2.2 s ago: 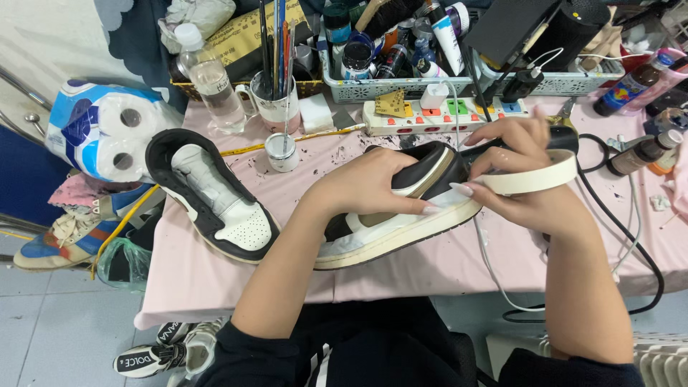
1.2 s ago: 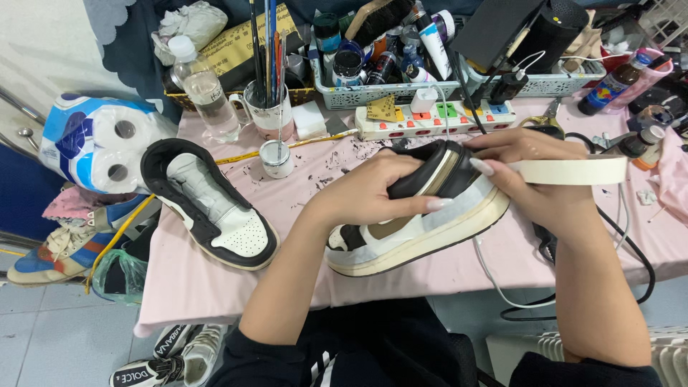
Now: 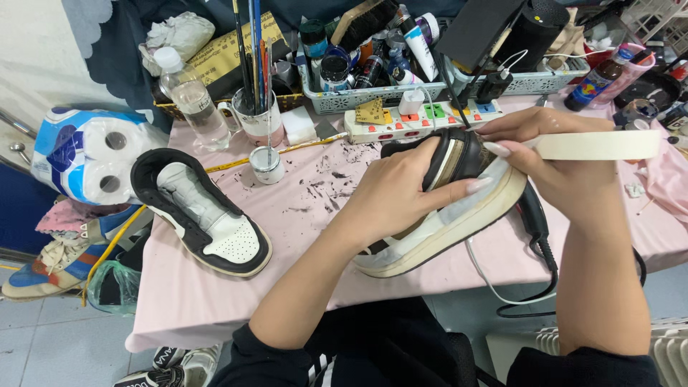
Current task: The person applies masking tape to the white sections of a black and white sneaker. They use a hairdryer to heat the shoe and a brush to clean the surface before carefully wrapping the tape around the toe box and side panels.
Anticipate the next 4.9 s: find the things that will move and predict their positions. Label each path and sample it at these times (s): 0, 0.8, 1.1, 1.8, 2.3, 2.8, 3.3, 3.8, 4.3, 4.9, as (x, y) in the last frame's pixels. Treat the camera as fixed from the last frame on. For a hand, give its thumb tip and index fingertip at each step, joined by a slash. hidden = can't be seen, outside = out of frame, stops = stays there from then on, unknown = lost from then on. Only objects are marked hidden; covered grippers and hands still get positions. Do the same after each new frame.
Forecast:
black and white sneaker with brown swoosh: (443, 204) (440, 213) (441, 218) (456, 209) (470, 197) (465, 194) (455, 185) (443, 173) (440, 181) (445, 185)
roll of masking tape: (597, 145) (625, 153) (623, 148) (614, 128) outside (675, 122) (609, 92) (577, 149) (574, 156) (583, 157)
left hand: (476, 187)/(450, 151) (460, 230)/(453, 156) (455, 236)/(459, 156) (458, 241)/(468, 163) (468, 230)/(486, 135) (461, 221)/(471, 128) (450, 216)/(464, 129) (432, 154)/(433, 139) (434, 165)/(426, 142) (442, 167)/(428, 147)
right hand: (491, 142)/(511, 153) (510, 161)/(546, 149) (507, 161)/(542, 146) (515, 149)/(530, 148) (553, 155)/(596, 149) (528, 130)/(568, 130) (496, 123)/(522, 122) (448, 151)/(490, 141) (445, 167)/(490, 160) (451, 165)/(500, 162)

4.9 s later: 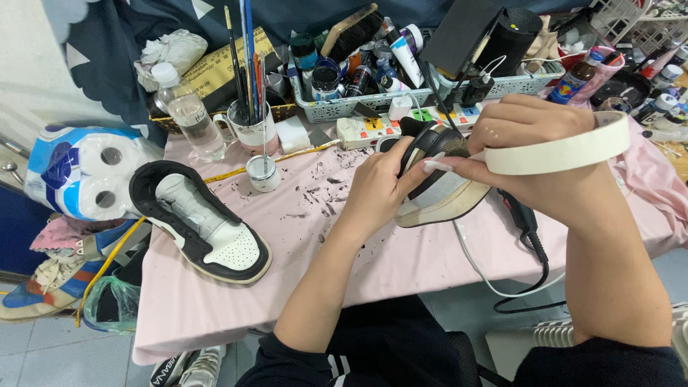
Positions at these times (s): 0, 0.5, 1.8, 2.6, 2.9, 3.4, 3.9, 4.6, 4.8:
black and white sneaker with brown swoosh: (439, 181) (437, 181) (400, 217) (388, 231) (381, 237) (359, 251) (347, 253) stops
roll of masking tape: (559, 145) (560, 142) (479, 175) (460, 175) (447, 187) (415, 216) (404, 228) (416, 228) (414, 231)
left hand: (435, 164)/(421, 147) (433, 167)/(421, 151) (395, 243)/(388, 212) (378, 275)/(376, 236) (371, 280)/(369, 242) (346, 288)/(347, 256) (342, 264)/(340, 261) (351, 288)/(344, 262) (348, 292)/(342, 266)
right hand: (444, 160)/(488, 154) (452, 160)/(490, 149) (422, 208)/(435, 204) (398, 221)/(425, 219) (391, 224)/(412, 224) (369, 253)/(385, 243) (349, 266)/(371, 264) (357, 258)/(380, 258) (355, 258)/(377, 252)

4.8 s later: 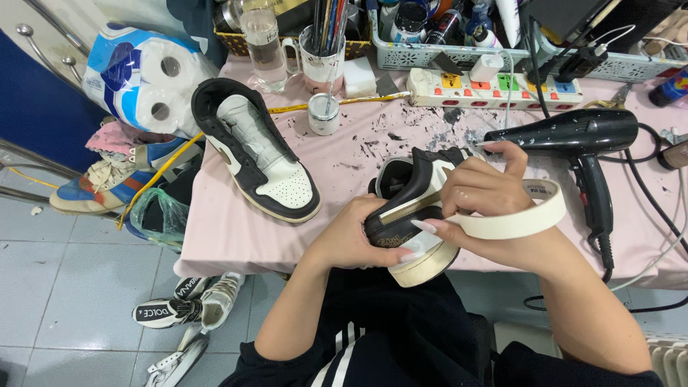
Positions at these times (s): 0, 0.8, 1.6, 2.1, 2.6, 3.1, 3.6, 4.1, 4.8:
black and white sneaker with brown swoosh: (414, 217) (410, 221) (413, 222) (453, 125) (423, 155) (415, 158) stops
roll of masking tape: (507, 211) (490, 206) (492, 210) (540, 133) (479, 149) (466, 159) (476, 150) stops
left hand: (406, 258)/(401, 230) (393, 252)/(387, 233) (386, 271)/(393, 238) (425, 182)/(431, 147) (396, 203)/(394, 185) (403, 201)/(401, 174) (403, 216)/(400, 180) (394, 233)/(394, 180) (408, 208)/(402, 191)
right hand: (428, 225)/(456, 225) (430, 218)/(442, 216) (434, 224)/(450, 226) (476, 128)/(486, 138) (425, 162)/(437, 161) (410, 176)/(424, 167) (416, 177)/(439, 163) (415, 179)/(439, 165) (428, 184)/(441, 167)

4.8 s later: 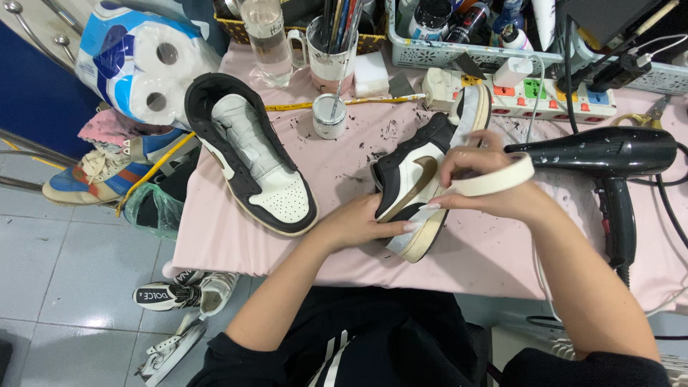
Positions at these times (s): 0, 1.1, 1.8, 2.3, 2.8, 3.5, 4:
roll of masking tape: (492, 175) (496, 169) (530, 136) (516, 133) (533, 125) (523, 121) (526, 128)
left hand: (411, 233)/(406, 208) (405, 213)/(399, 187) (416, 213)/(399, 171) (417, 216)/(398, 170) (413, 213)/(397, 174) (415, 205)/(392, 166) (418, 204)/(388, 162)
right hand: (434, 210)/(450, 191) (428, 183)/(447, 174) (465, 182)/(485, 160) (454, 163)/(462, 153) (466, 150)/(484, 132) (458, 143)/(480, 123) (459, 146)/(483, 129)

